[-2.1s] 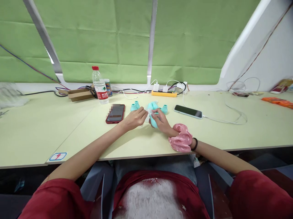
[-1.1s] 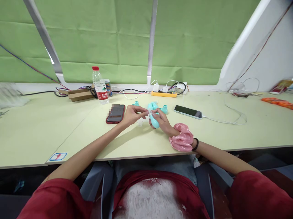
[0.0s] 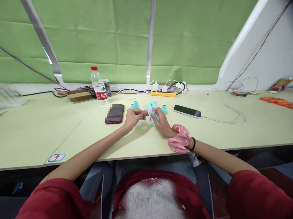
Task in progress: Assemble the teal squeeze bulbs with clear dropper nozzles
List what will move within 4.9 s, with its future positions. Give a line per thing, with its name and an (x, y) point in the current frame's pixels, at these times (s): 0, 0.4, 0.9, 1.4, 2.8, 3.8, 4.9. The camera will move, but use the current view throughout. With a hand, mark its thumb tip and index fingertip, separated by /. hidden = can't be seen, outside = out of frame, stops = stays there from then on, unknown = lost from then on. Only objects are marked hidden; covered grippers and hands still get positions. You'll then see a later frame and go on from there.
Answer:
clear dropper nozzle: (149, 113) (149, 113) (149, 113) (149, 111) (147, 112) (144, 120) (144, 120)
left hand: (148, 112)/(148, 113) (149, 113)/(149, 114) (147, 114)/(148, 115) (146, 112)/(146, 113) (140, 114)/(142, 113) (150, 115)/(145, 124) (150, 114)/(143, 123)
right hand: (152, 114)/(152, 112) (152, 114)/(152, 112) (152, 115)/(152, 113) (152, 113)/(152, 112) (151, 114)/(151, 111) (145, 125)/(146, 122) (145, 126)/(144, 123)

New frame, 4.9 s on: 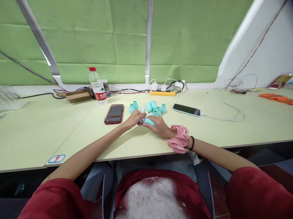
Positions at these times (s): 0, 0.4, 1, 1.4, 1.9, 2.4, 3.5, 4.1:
teal squeeze bulb: (150, 122) (151, 122) (152, 122) (154, 120) (156, 118) (156, 117) (178, 96) (169, 105)
clear dropper nozzle: (143, 120) (141, 114) (143, 116) hidden hidden hidden hidden hidden
left hand: (149, 114)/(142, 122) (146, 110)/(138, 119) (142, 114)/(141, 112) (146, 113)/(146, 116) (147, 113)/(150, 115) (147, 114)/(148, 118) (149, 123)/(144, 109) (147, 121)/(147, 114)
right hand: (144, 125)/(143, 123) (146, 124)/(144, 121) (147, 123)/(147, 119) (148, 120)/(147, 119) (148, 119)/(145, 112) (148, 119)/(146, 114) (179, 92)/(177, 92) (167, 104)/(166, 102)

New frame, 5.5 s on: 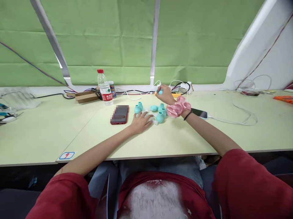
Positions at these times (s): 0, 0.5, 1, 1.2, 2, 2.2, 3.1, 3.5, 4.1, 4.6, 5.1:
teal squeeze bulb: (160, 92) (159, 114) (158, 116) (158, 116) (158, 117) (158, 116) (157, 119) stops
left hand: (152, 122)/(153, 116) (145, 107)/(146, 114) (149, 111)/(148, 112) (149, 112)/(146, 110) (148, 113)/(149, 113) (151, 113)/(150, 112) (150, 114)/(151, 113) (150, 114)/(150, 114) (152, 114)/(152, 113) (151, 114)/(151, 115) (148, 111)/(148, 113)
right hand: (160, 94)/(161, 94) (155, 116)/(160, 113) (153, 117)/(153, 113) (152, 117)/(153, 113) (153, 116)/(154, 113) (153, 117)/(154, 114) (153, 117)/(155, 116) (153, 118)/(156, 117) (154, 117)/(157, 117) (154, 117)/(156, 117) (153, 114)/(157, 113)

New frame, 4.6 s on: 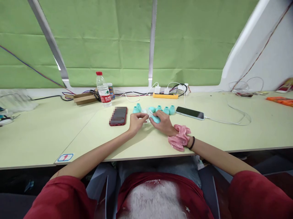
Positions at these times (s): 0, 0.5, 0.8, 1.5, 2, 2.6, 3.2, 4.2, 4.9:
teal squeeze bulb: (172, 110) (172, 110) (172, 110) (172, 110) (172, 110) (172, 110) hidden hidden (175, 90)
teal squeeze bulb: (156, 120) (155, 121) (157, 120) (153, 121) (151, 124) (169, 115) (168, 111) (166, 109) (166, 109)
clear dropper nozzle: (150, 114) (149, 113) (149, 113) (144, 115) (145, 119) hidden hidden hidden hidden
left hand: (149, 116)/(149, 116) (146, 113)/(146, 114) (145, 112)/(144, 114) (142, 109)/(145, 112) (149, 113)/(142, 123) (150, 119)/(146, 118) (155, 109)/(155, 107) (158, 112)/(157, 110) (159, 101)/(157, 97)
right hand: (152, 118)/(154, 118) (151, 115)/(155, 114) (154, 112)/(156, 113) (148, 122)/(148, 118) (145, 125)/(148, 126) (168, 115)/(167, 113) (163, 114)/(162, 107) unknown

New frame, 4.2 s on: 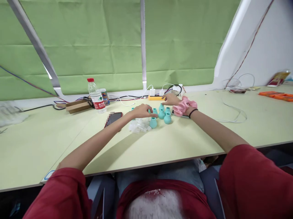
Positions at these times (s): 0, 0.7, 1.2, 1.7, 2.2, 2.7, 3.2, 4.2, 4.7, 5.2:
teal squeeze bulb: hidden (169, 93) (169, 108) stops
left hand: (153, 116)/(152, 113) (154, 104)/(153, 100) (141, 113)/(141, 107) (144, 134)/(142, 123) (144, 133)/(141, 123) (146, 133)/(142, 121) (157, 144)/(160, 130) (147, 132)/(147, 123) (148, 130)/(150, 119) (140, 132)/(147, 126)

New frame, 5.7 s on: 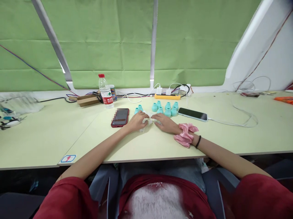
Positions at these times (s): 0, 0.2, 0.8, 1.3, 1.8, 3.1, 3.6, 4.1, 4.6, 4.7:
clear dropper nozzle: hidden hidden (151, 122) (152, 124) stops
left hand: (147, 121)/(149, 119) (146, 120)/(147, 120) (146, 123)/(148, 119) (150, 126)/(152, 124) (151, 131)/(150, 129) (151, 130)/(152, 129) stops
right hand: (156, 123)/(151, 118) (154, 123)/(149, 120) (154, 122)/(151, 120) (155, 121)/(154, 120) (156, 125)/(154, 124) (156, 126)/(154, 126) stops

